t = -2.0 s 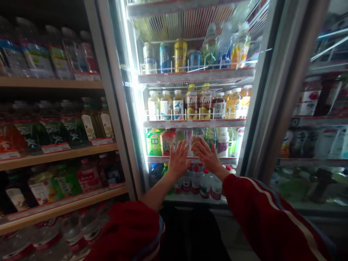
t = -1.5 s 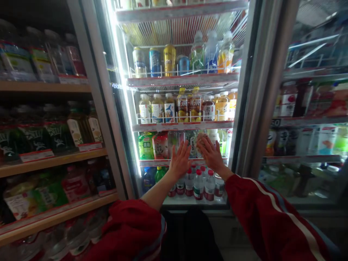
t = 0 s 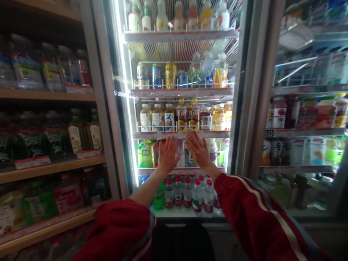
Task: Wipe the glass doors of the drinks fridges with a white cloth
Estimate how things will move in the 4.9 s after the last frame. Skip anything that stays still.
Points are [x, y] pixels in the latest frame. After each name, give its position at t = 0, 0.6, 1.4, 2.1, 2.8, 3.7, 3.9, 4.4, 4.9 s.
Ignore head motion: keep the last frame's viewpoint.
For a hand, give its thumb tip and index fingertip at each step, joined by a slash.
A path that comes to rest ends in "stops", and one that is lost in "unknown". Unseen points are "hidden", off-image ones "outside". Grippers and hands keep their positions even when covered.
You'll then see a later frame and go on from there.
white cloth: [191, 139] [173, 137] [131, 134] [123, 137] [134, 136] [161, 137] [173, 126] [179, 130] [194, 129]
right hand: [191, 148]/[186, 140] [172, 146]/[166, 139] [132, 142]/[124, 136] [125, 146]/[117, 142] [139, 143]/[130, 140] [164, 145]/[158, 140] [172, 138]/[167, 130] [178, 141]/[175, 132] [192, 139]/[190, 131]

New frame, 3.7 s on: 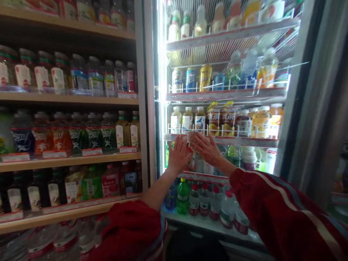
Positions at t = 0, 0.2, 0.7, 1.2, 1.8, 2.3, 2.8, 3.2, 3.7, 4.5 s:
white cloth: [194, 139] [207, 129] [214, 134] [232, 134] [245, 141] [267, 136] [252, 127] [235, 124] [206, 130] [197, 137]
left hand: [191, 152]/[186, 140] [197, 153]/[193, 140] [206, 154]/[203, 140] [217, 158]/[217, 143] [235, 161]/[237, 145] [243, 160]/[245, 145] [225, 150]/[225, 135] [208, 152]/[204, 138] [190, 155]/[185, 143] [201, 143]/[198, 133]
right hand: [196, 148]/[190, 142] [205, 141]/[201, 133] [211, 145]/[209, 136] [229, 145]/[226, 136] [243, 151]/[239, 141] [259, 147]/[261, 134] [246, 138]/[245, 126] [229, 136]/[228, 124] [202, 139]/[198, 129] [217, 144]/[216, 133]

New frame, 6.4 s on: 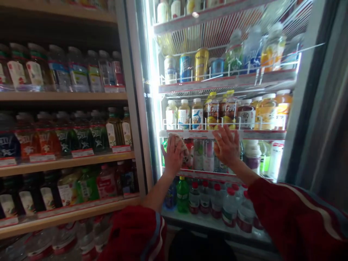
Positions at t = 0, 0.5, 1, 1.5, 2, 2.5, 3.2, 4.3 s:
white cloth: [178, 146] [188, 149] [195, 147] [194, 145] [194, 149] [215, 149] [255, 149] [261, 157]
left hand: [181, 151]/[181, 141] [190, 156]/[192, 146] [200, 155]/[203, 146] [198, 153]/[199, 141] [193, 159]/[186, 143] [201, 162]/[198, 146] [212, 163]/[212, 148] [217, 163]/[218, 149]
right hand: [214, 143]/[211, 131] [212, 147]/[209, 136] [211, 151]/[209, 139] [214, 155]/[213, 142] [191, 156]/[187, 146] [210, 155]/[207, 146] [246, 154]/[246, 142] [253, 161]/[255, 149]

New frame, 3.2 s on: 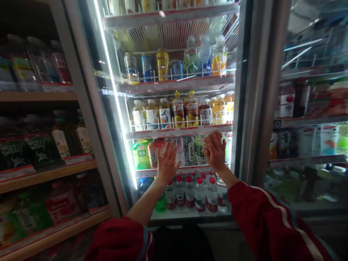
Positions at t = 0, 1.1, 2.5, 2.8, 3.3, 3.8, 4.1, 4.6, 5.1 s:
white cloth: [211, 143] [215, 148] [181, 147] [157, 150] [139, 154] [137, 160] [143, 159] [136, 157] [145, 157]
left hand: [179, 159]/[178, 146] [184, 159]/[183, 146] [183, 159]/[185, 149] [161, 159]/[160, 150] [146, 162]/[146, 152] [141, 168]/[143, 159] [148, 168]/[149, 158] [141, 165]/[141, 155] [151, 165]/[151, 155]
right hand: [205, 148]/[204, 137] [210, 153]/[210, 143] [183, 158]/[183, 144] [182, 154]/[180, 143] [181, 157]/[178, 147] [179, 159]/[176, 149] stops

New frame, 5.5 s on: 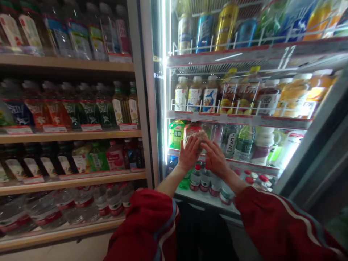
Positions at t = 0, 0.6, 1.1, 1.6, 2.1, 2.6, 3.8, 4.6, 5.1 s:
white cloth: [200, 138] [188, 143] [207, 150] [230, 150] [253, 156] [275, 160] [300, 110] [275, 100] [234, 86]
left hand: [199, 151]/[199, 139] [182, 162]/[179, 148] [196, 165]/[193, 150] [207, 165]/[207, 150] [227, 168]/[230, 154] [230, 170]/[234, 156] [261, 134]/[274, 119] [273, 112]/[286, 94] [233, 99]/[241, 81]
right hand: [207, 154]/[201, 143] [184, 152]/[180, 146] [204, 158]/[200, 151] [222, 157]/[219, 148] [246, 161]/[245, 150] [264, 163]/[274, 152] [294, 114]/[310, 94] [291, 104]/[308, 83] [243, 99]/[246, 81]

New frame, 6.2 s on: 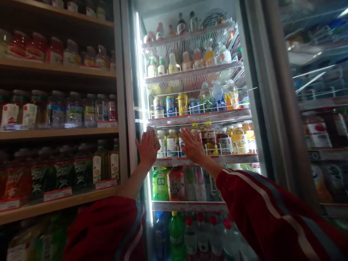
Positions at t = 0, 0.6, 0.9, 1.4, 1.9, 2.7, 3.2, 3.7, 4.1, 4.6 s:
white cloth: [151, 136] [169, 133] [165, 130] [186, 134] [196, 130] [212, 132] [251, 130] [253, 132] [240, 135] [223, 142]
left hand: [157, 141]/[153, 131] [174, 138]/[173, 127] [172, 134]/[168, 122] [192, 142]/[186, 126] [185, 151]/[175, 132] [197, 149]/[193, 135] [201, 149]/[198, 135] [207, 154]/[208, 139] [206, 156]/[208, 141] [204, 161]/[203, 146]
right hand: [182, 145]/[178, 134] [192, 142]/[188, 132] [198, 140]/[194, 130] [191, 143]/[185, 133] [193, 138]/[189, 129] [212, 140]/[206, 132] [244, 136]/[246, 125] [245, 138]/[247, 126] [236, 144]/[233, 133] [221, 152]/[216, 143]

